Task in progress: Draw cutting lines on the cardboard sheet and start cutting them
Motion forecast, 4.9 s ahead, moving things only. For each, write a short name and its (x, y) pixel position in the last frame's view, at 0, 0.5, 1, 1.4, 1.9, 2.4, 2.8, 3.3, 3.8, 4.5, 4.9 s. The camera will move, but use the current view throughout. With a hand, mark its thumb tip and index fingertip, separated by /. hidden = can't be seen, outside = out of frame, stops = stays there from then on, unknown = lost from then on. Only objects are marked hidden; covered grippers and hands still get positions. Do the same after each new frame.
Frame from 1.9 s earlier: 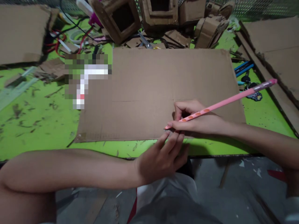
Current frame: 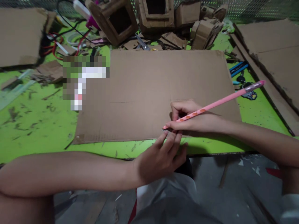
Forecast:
pink pencil: (214, 105) (228, 106) (248, 106) (257, 108) (259, 109) (260, 110) (263, 92) (253, 96) (251, 99) (252, 109) (252, 106)
clear triangular ruler: (179, 133) (180, 133) (180, 131) (180, 131) (180, 131) (179, 131) (180, 129) (189, 118) stops
left hand: (180, 153)/(185, 145) (181, 153)/(185, 145) (179, 153)/(185, 145) (177, 154)/(184, 146) (176, 154)/(184, 145) (176, 153)/(185, 145) (181, 163)/(185, 136) (184, 151)/(191, 128) (183, 160)/(193, 131) stops
right hand: (166, 125)/(178, 122) (175, 124)/(186, 123) (191, 123)/(204, 121) (200, 122)/(215, 122) (202, 122)/(216, 121) (202, 122)/(216, 121) (211, 92)/(223, 98) (206, 92)/(214, 97) (213, 92)/(217, 98) (201, 105)/(203, 108) (205, 101)/(205, 111)

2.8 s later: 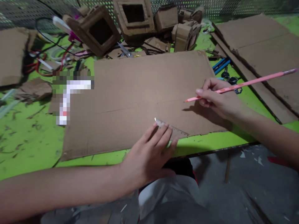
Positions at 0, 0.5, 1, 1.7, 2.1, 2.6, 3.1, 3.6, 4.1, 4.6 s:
pink pencil: (240, 86) (232, 91) (230, 94) (233, 103) (232, 101) (231, 109) (229, 112) (229, 114) (228, 128) (230, 118)
clear triangular ruler: (171, 131) (178, 118) stops
left hand: (175, 165)/(176, 137) (176, 153)/(181, 128) (175, 162)/(183, 131) stops
right hand: (193, 91)/(206, 95) (189, 92)/(198, 95) (195, 91)/(200, 96) (186, 105)/(189, 107) (189, 101)/(192, 110) (186, 106)/(193, 105) (185, 107)/(185, 108) (186, 109)/(185, 108) (186, 112)/(183, 113) (186, 112)/(183, 112)

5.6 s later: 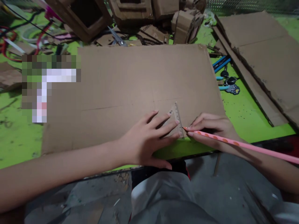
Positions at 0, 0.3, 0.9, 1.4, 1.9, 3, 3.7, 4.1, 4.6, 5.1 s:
pink pencil: (242, 145) (254, 128) (244, 84) (234, 96) (194, 91) (195, 112) (193, 113) (190, 86) (184, 98) (189, 110)
clear triangular ruler: (175, 121) (174, 121) (137, 134) (132, 123) (140, 123) (140, 123) (141, 122) (142, 123) (144, 123) (144, 122)
left hand: (171, 168)/(179, 135) (170, 168)/(179, 134) (154, 174)/(147, 138) (121, 161)/(139, 131) (126, 168)/(143, 133) (128, 165)/(143, 133) (128, 165)/(143, 133) (128, 165)/(144, 132) (130, 163)/(146, 132) (131, 161)/(147, 132)
right hand: (191, 134)/(187, 133) (191, 115)/(191, 113) (188, 78)/(192, 77) (175, 94)/(179, 91) (144, 103)/(148, 104) (149, 113)/(152, 115) (147, 111)/(149, 113) (151, 93)/(160, 90) (149, 102)/(162, 100) (152, 109)/(162, 108)

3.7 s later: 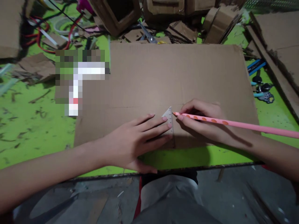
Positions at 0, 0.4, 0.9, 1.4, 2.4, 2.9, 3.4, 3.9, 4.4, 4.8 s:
pink pencil: (237, 124) (248, 97) (241, 109) (235, 121) (236, 123) (235, 122) (241, 123) (242, 124) (239, 53) (249, 63)
clear triangular ruler: (168, 126) (169, 127) (172, 127) (172, 126) (172, 127) stops
left hand: (155, 168)/(170, 137) (156, 169)/(172, 136) (158, 167)/(174, 136) (159, 165)/(175, 136) (158, 163)/(175, 139) (159, 164)/(176, 137) (159, 166)/(176, 138) stops
right hand: (179, 115)/(179, 117) (192, 99)/(201, 96) (190, 108)/(204, 107) (185, 114)/(197, 114) (185, 117)/(197, 118) (184, 116)/(198, 117) (184, 113)/(195, 115) (185, 112)/(195, 114) (180, 103)/(189, 108) (176, 100)/(183, 108)

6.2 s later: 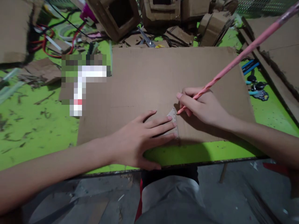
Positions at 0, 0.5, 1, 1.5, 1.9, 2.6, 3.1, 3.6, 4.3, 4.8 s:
pink pencil: (237, 60) (242, 76) (298, 67) outside outside (244, 68) (244, 69) (245, 68) (238, 85) (239, 84)
clear triangular ruler: (172, 126) (173, 125) (160, 129) (189, 134) (194, 119) (189, 120) (188, 119) stops
left hand: (160, 164)/(175, 135) (161, 167)/(176, 135) (164, 160)/(168, 132) (194, 181)/(193, 140) (202, 167)/(197, 125) (198, 171)/(197, 130) (199, 169)/(197, 128) (198, 169)/(198, 128) stops
right hand: (176, 95)/(186, 110) (178, 115)/(186, 129) (236, 64)/(233, 88) unknown

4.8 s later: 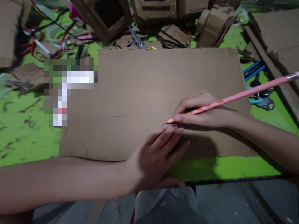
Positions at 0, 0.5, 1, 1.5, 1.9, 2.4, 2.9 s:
pink pencil: (235, 97) (235, 97) (248, 95) (264, 103) (272, 102) outside outside
clear triangular ruler: (178, 130) (179, 130) (179, 129) (181, 129) (182, 129) (185, 139) (181, 163)
left hand: (184, 187)/(188, 141) (186, 185)/(188, 141) (186, 186)/(188, 141) (186, 188)/(188, 142) (185, 188)/(187, 143) (180, 175)/(190, 154) (179, 185)/(181, 170)
right hand: (172, 119)/(174, 122) (172, 120)/(174, 122) (181, 119)/(181, 122) (204, 117)/(203, 120) (208, 117)/(205, 119) (251, 78)/(241, 86) outside

